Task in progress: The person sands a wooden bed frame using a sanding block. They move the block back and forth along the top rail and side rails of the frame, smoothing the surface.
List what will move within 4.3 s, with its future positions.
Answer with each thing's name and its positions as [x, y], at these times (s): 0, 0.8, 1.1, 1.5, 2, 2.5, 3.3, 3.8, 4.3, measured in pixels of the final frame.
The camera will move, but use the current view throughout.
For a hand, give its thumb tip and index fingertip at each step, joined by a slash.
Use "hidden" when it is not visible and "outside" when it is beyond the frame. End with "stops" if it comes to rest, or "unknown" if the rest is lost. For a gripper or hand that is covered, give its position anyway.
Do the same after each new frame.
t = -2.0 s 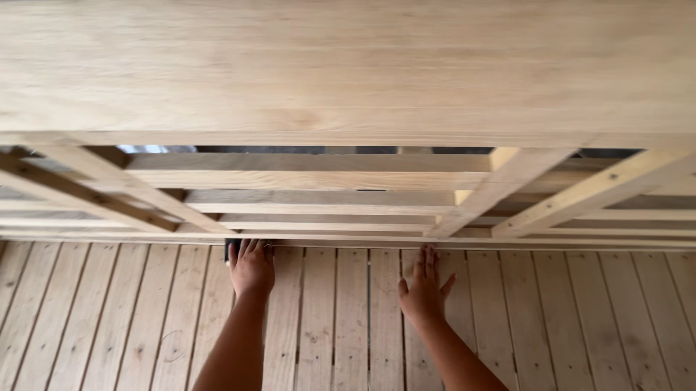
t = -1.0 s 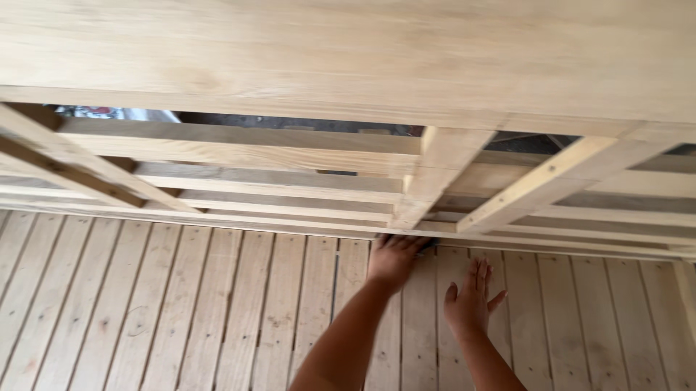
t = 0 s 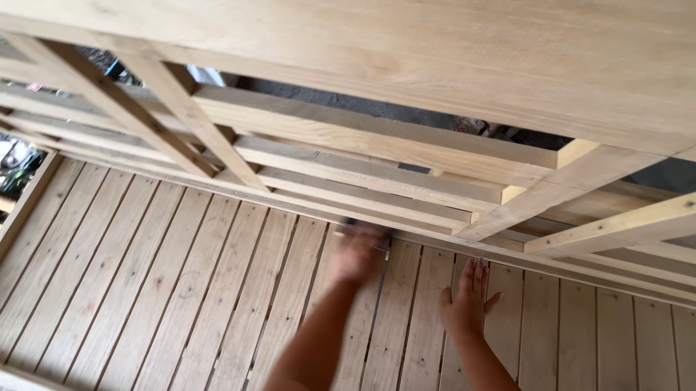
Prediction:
dark sanding block: [367, 234] [275, 210] [286, 216] [300, 217] [301, 222] [316, 221] [330, 224] [221, 205] [295, 217]
left hand: [374, 239]/[389, 222] [286, 210]/[293, 187] [297, 225]/[303, 201] [311, 229]/[315, 209] [313, 230]/[321, 208] [328, 236]/[333, 216] [341, 237]/[349, 219] [245, 211]/[244, 189] [310, 225]/[321, 207]
right hand: [447, 286]/[474, 257] [379, 258]/[397, 226] [348, 254]/[371, 224] [348, 255]/[372, 229] [347, 256]/[370, 230] [347, 259]/[368, 230] [350, 260]/[367, 231] stops

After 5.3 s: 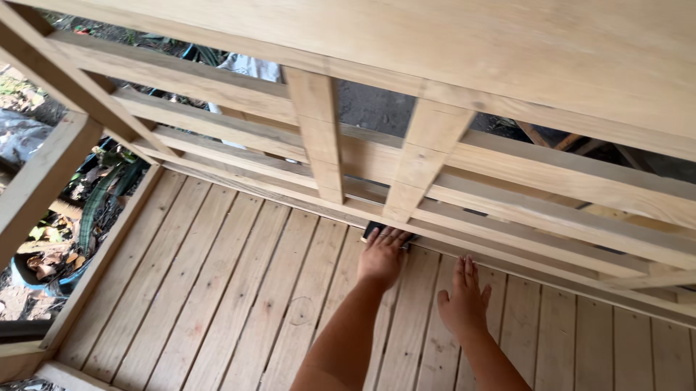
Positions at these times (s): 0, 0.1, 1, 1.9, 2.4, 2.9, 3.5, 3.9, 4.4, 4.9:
dark sanding block: [387, 237] [360, 228] [345, 232] [274, 208] [248, 201] [297, 212] [261, 201] [408, 248] [265, 207] [362, 231]
left hand: [402, 246]/[410, 224] [378, 237]/[380, 215] [348, 244]/[364, 228] [295, 218]/[293, 197] [269, 202]/[271, 182] [312, 214]/[313, 210] [286, 198]/[280, 207] [422, 268]/[428, 243] [290, 204]/[284, 191] [381, 240]/[384, 226]
right hand: [444, 289]/[462, 255] [431, 285]/[448, 249] [375, 266]/[396, 234] [376, 267]/[394, 236] [376, 262]/[392, 232] [376, 271]/[391, 237] [374, 272]/[388, 238] [416, 282]/[447, 256] [397, 265]/[419, 237] [398, 250]/[417, 231]

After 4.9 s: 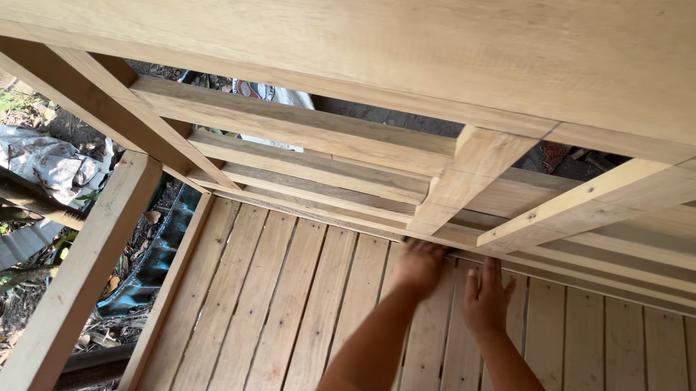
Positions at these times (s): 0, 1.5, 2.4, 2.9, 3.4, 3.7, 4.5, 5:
dark sanding block: [425, 248] [364, 234] [264, 212] [247, 203] [246, 207] [242, 204] [255, 211] [248, 204]
left hand: [448, 258]/[448, 242] [372, 246]/[380, 223] [283, 215]/[275, 196] [278, 210]/[271, 195] [259, 207]/[249, 189] [254, 198]/[245, 189] [258, 210]/[250, 186] [258, 216]/[257, 192]
right hand: [471, 269]/[489, 248] [395, 267]/[406, 229] [352, 253]/[357, 221] stops

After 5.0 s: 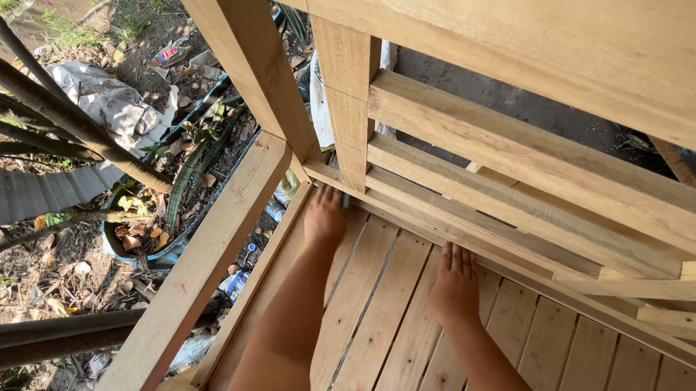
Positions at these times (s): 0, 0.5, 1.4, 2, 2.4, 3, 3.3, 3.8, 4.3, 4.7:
dark sanding block: [333, 197] [330, 195] [439, 254] [476, 278] [470, 274] [435, 260] [447, 262] [647, 368] [532, 306] [400, 242]
left hand: [341, 211]/[343, 185] [340, 207]/[336, 183] [433, 259]/[447, 236] [483, 289]/[489, 261] [468, 276]/[490, 264] [425, 260]/[459, 252] [447, 272]/[468, 257] [632, 373]/[675, 362] [523, 307]/[556, 301] [388, 244]/[421, 236]
right hand: [437, 276]/[451, 239] [438, 276]/[449, 240] [481, 295]/[508, 261] [512, 299]/[536, 279] [550, 315]/[577, 306] [544, 355]/[571, 346] [575, 379]/[599, 365] outside [579, 362]/[595, 341] [505, 324]/[523, 304]

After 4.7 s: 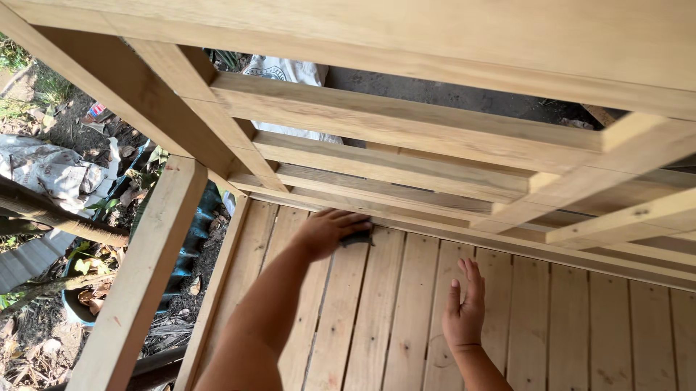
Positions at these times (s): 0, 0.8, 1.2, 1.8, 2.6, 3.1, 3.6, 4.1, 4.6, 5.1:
dark sanding block: [352, 232] [343, 224] [374, 236] [334, 223] [272, 205] [426, 240] [503, 254] [522, 260] [367, 231] [328, 221]
left hand: [341, 236]/[370, 222] [359, 224]/[348, 201] [376, 245]/[389, 219] [335, 228]/[335, 201] [286, 209]/[281, 193] [440, 251]/[431, 219] [524, 259]/[518, 236] [521, 263]/[529, 236] [371, 241]/[387, 219] [339, 225]/[332, 204]
right hand: [456, 281]/[468, 259] [474, 273]/[494, 251] [458, 258]/[492, 239] [456, 257]/[499, 242] [455, 270]/[488, 250] [508, 296]/[542, 276] [557, 316]/[590, 292] [530, 311]/[559, 286] [481, 283]/[507, 259] [473, 278]/[507, 254]

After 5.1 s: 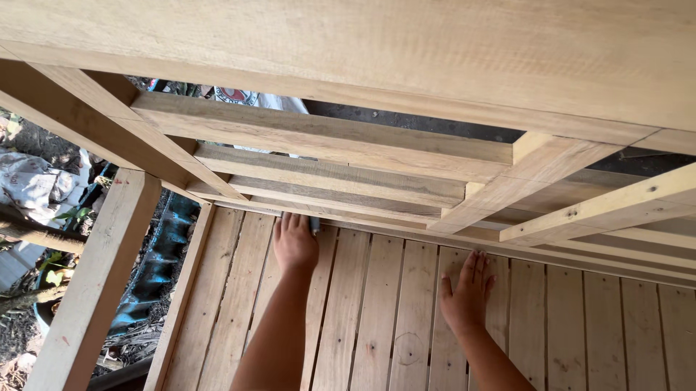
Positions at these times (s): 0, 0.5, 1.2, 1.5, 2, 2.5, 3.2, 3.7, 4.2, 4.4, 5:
dark sanding block: [300, 224] [289, 224] [298, 223] [256, 215] [237, 212] [241, 211] [251, 216] [379, 238] [546, 267] [422, 246] [610, 278]
left hand: [311, 227]/[304, 206] [312, 221]/[290, 207] [313, 226]/[292, 201] [271, 212]/[258, 194] [254, 207]/[239, 193] [265, 209]/[248, 201] [263, 203]/[252, 193] [387, 247]/[382, 219] [552, 278]/[561, 251] [422, 247]/[432, 219] [612, 284]/[628, 258]
right hand: [444, 273]/[476, 249] [433, 265]/[465, 242] [426, 263]/[458, 240] [428, 263]/[458, 240] [428, 263]/[458, 242] [430, 263]/[458, 241] [428, 265]/[452, 242] [466, 287]/[485, 261] [579, 327]/[605, 304] [582, 326]/[611, 304] [607, 338]/[636, 317]

